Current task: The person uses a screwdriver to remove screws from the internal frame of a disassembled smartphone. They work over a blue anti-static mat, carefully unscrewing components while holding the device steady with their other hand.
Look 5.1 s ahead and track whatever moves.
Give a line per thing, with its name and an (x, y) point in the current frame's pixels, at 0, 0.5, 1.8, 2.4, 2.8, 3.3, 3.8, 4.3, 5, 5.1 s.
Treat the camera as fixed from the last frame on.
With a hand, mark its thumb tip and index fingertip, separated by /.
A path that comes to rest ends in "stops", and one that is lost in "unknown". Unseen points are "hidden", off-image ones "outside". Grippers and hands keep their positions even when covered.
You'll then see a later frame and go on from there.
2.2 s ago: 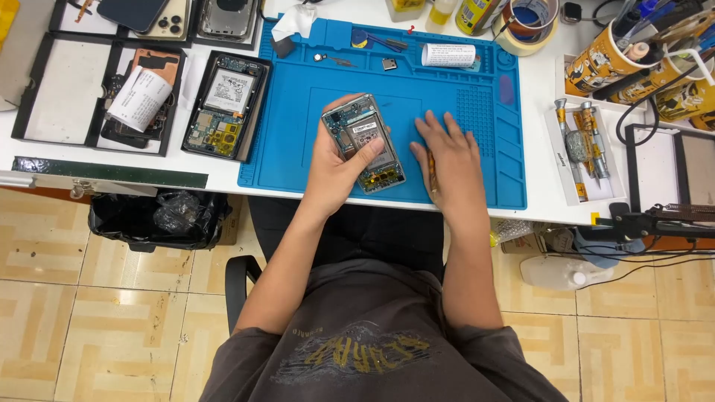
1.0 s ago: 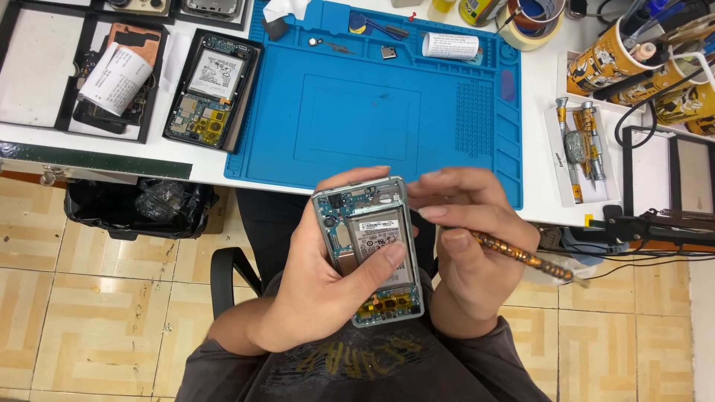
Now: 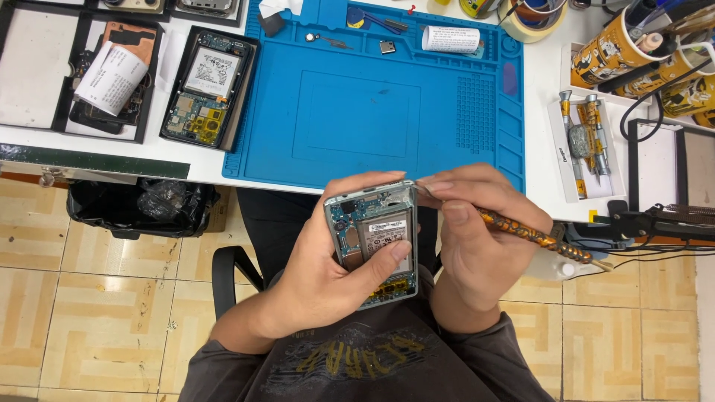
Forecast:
opened smartphone with exposed battery: (372, 243) (367, 244) (358, 236) (366, 186) (386, 138) (381, 143) (368, 142) stops
thin orange-patterned screwdriver: (512, 227) (519, 220) (492, 195) (484, 182) (469, 179) (456, 175) (442, 163) stops
left hand: (400, 247)/(394, 178) (396, 246)/(393, 177) (384, 234)/(389, 169) (387, 201)/(392, 151) (405, 157)/(431, 106) (400, 161)/(434, 110) (393, 166)/(419, 108) (390, 168)/(418, 113) (385, 165)/(413, 110) (385, 164)/(413, 108)
right hand: (455, 200)/(439, 191) (441, 195)/(432, 187) (407, 187)/(398, 176) (423, 152)/(422, 146) (451, 140)/(444, 127) (426, 136)/(424, 124) (418, 117)/(416, 116) (414, 126)/(411, 124) stops

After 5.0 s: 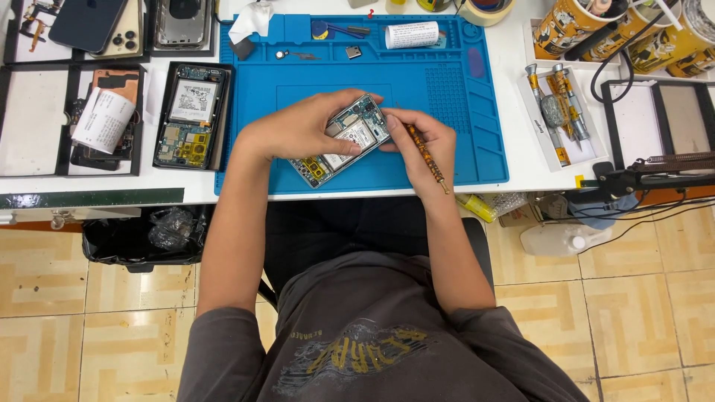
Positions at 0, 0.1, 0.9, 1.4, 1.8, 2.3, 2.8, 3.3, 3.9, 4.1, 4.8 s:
thin orange-patterned screwdriver: (421, 148) (420, 152) (416, 148) (419, 148) (414, 146) (415, 148) (416, 148) (417, 145) (409, 151) (397, 150) (389, 150)
left hand: (362, 158)/(381, 103) (362, 157)/(381, 101) (360, 158)/(374, 99) (362, 159)/(378, 102) (362, 158)/(377, 98) (361, 158)/(377, 97) (359, 158)/(377, 98) (360, 162)/(378, 103) (358, 162)/(371, 102) (360, 162)/(373, 102) (356, 157)/(363, 103)
right hand: (388, 115)/(382, 111) (386, 119)/(380, 112) (384, 115)/(378, 112) (390, 110)/(382, 117) (380, 116)/(379, 118) (382, 116)/(378, 118) (378, 117)/(376, 115) (383, 110)/(380, 116) (382, 116)/(382, 113) (368, 120)/(373, 111) (373, 111)/(372, 115)

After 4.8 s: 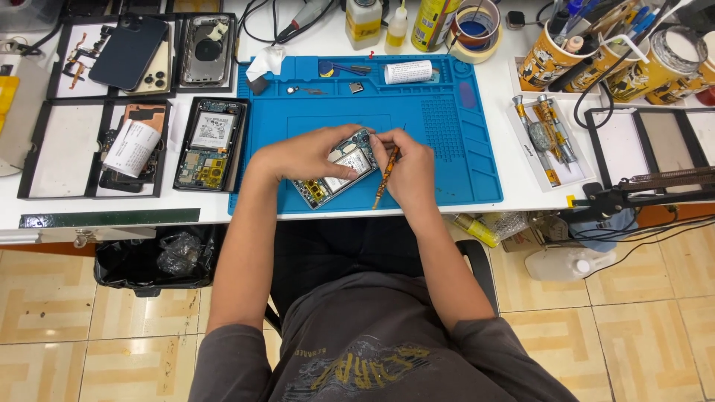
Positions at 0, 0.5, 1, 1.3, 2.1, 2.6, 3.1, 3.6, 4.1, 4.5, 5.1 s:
opened smartphone with exposed battery: (335, 170) (336, 171) (346, 169) (354, 211) (354, 246) (346, 222) (331, 235) (333, 264) (336, 262) (337, 270) (333, 259)
thin orange-patterned screwdriver: (388, 172) (434, 182) (399, 378) (443, 237) (462, 268) (454, 257) (460, 203) (483, 301) (471, 298) (460, 306) (454, 292)
left hand: (357, 178)/(364, 131) (354, 189)/(363, 138) (349, 179)/(360, 131) (357, 228)/(364, 188) (410, 276)/(367, 193) (396, 241)/(354, 191) (364, 235)/(329, 200) (377, 261)/(337, 238) (379, 255)/(343, 238) (382, 259)/(344, 248) (376, 249)/(342, 241)
right hand: (373, 137)/(372, 141) (435, 139)/(417, 151) (341, 375)/(330, 335) (402, 201)/(408, 166) (400, 227)/(403, 197) (454, 205)/(405, 189) (417, 190)/(420, 183) (450, 279)/(442, 261) (424, 264)/(421, 250) (418, 268)/(413, 256) (412, 255)/(407, 244)

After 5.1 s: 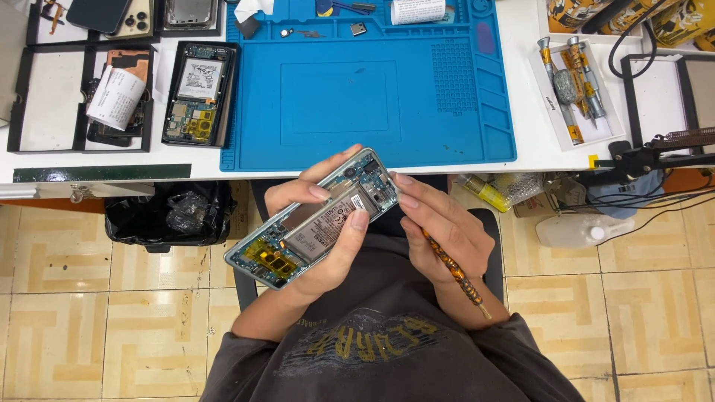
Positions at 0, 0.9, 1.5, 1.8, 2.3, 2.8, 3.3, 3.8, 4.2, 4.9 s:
opened smartphone with exposed battery: (312, 218) (324, 133) (325, 133) (326, 132) (326, 132) (329, 132) (331, 131) (329, 132) (329, 133) (323, 131)
thin orange-patterned screwdriver: (445, 257) (417, 170) stops
left hand: (361, 209)/(321, 199) (356, 131)/(329, 117) (359, 128)/(330, 117) (357, 129)/(327, 116) (356, 126)/(322, 115) (361, 126)/(327, 117) (366, 124)/(331, 113) (359, 126)/(326, 116) (358, 126)/(323, 113) (350, 125)/(316, 106)
right hand: (400, 216)/(396, 204) (388, 134)/(383, 127) (387, 131)/(382, 123) (386, 132)/(384, 123) (385, 131)/(383, 119) (387, 132)/(386, 122) (390, 135)/(388, 127) (389, 135)/(387, 126) (389, 136)/(387, 130) (382, 136)/(381, 128)

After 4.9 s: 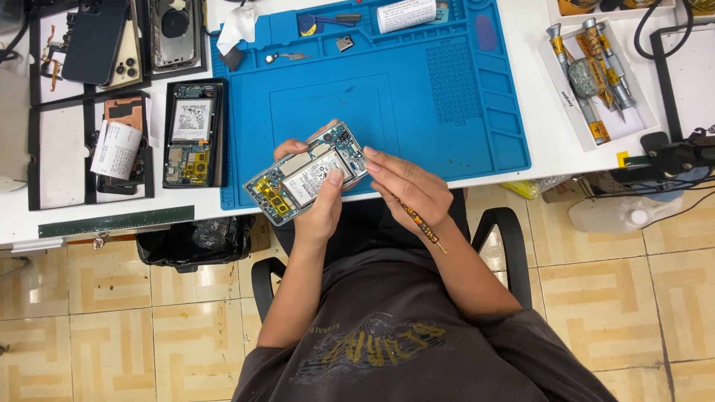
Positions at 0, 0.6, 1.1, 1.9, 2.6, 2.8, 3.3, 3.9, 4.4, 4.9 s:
left hand: (333, 165)/(296, 149) (342, 164)/(303, 155) (351, 163)/(313, 157) (348, 169)/(312, 160) stops

